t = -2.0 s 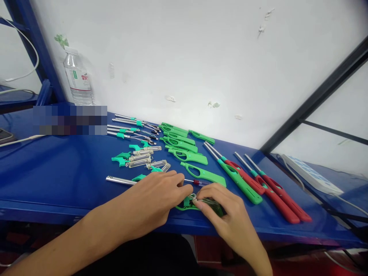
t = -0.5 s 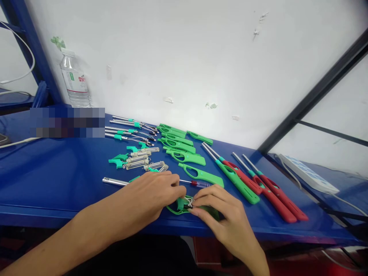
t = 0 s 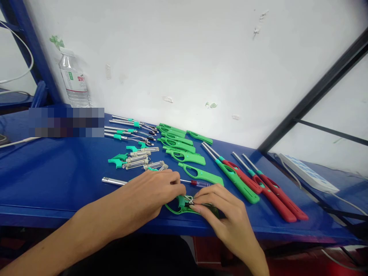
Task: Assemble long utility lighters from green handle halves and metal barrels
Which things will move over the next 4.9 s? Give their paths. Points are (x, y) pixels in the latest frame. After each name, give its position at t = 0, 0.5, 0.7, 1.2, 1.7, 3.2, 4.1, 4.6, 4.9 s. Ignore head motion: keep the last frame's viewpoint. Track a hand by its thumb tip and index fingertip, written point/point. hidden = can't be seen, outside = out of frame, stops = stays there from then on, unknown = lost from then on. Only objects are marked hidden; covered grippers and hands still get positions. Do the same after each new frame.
left hand: (155, 191)/(177, 201) (157, 191)/(177, 203) (162, 193)/(175, 205) (163, 200)/(174, 208) (159, 201)/(177, 209) (165, 195)/(174, 208) (162, 193)/(176, 204) (160, 193)/(172, 204) (159, 192)/(171, 207)
right hand: (193, 204)/(193, 209) (191, 207)/(192, 211) (191, 207)/(191, 212) (193, 207)/(189, 212) (199, 204)/(195, 213) (199, 205)/(195, 214) (196, 201)/(190, 197) (194, 200)/(188, 199) (194, 201)/(186, 199)

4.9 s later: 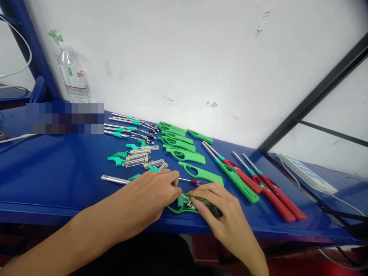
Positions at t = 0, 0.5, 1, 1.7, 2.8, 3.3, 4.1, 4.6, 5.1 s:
right hand: (194, 200)/(187, 198) (195, 199)/(187, 198) (195, 199)/(187, 197) (194, 198)/(186, 197) (208, 182)/(204, 175) (205, 183)/(204, 180) (207, 183)/(202, 184) stops

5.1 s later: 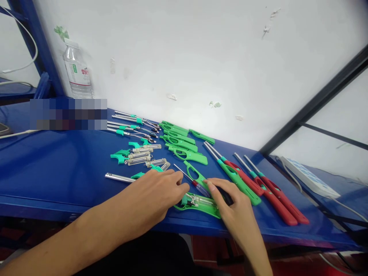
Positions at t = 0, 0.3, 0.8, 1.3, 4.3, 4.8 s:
green lighter body with metal barrel: (185, 201) (185, 201) (185, 201) (185, 201) (177, 199) (177, 201)
green handle half cover: (201, 179) (201, 179) (200, 179) (201, 179) (190, 200) (190, 201)
right hand: (210, 184)/(205, 183) (209, 185)/(205, 184) (208, 186)/(205, 184) (209, 185)/(206, 184) (203, 208)/(190, 192) (204, 208)/(190, 194)

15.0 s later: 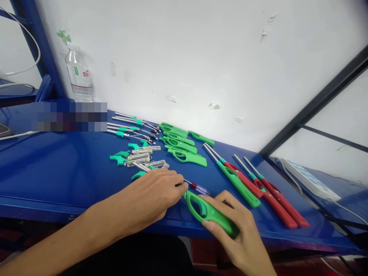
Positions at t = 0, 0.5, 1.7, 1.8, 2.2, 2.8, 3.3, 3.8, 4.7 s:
green lighter body with metal barrel: (195, 206) (201, 208) (180, 206) stops
green handle half cover: (210, 214) (215, 215) (196, 208) stops
left hand: (168, 192)/(184, 194) (178, 193)/(193, 191) (153, 194)/(173, 196) (143, 182)/(169, 183) (136, 149)/(152, 154) (134, 159)/(153, 162) (138, 156)/(150, 161) (150, 158)/(147, 165) (146, 158)/(145, 166)
right hand: (204, 217)/(196, 199) (209, 214)/(199, 199) (197, 213)/(194, 201) (197, 212)/(193, 200) (212, 204)/(203, 196) (210, 202)/(198, 193) (210, 201)/(197, 194) (210, 201)/(198, 196) (208, 201)/(197, 199)

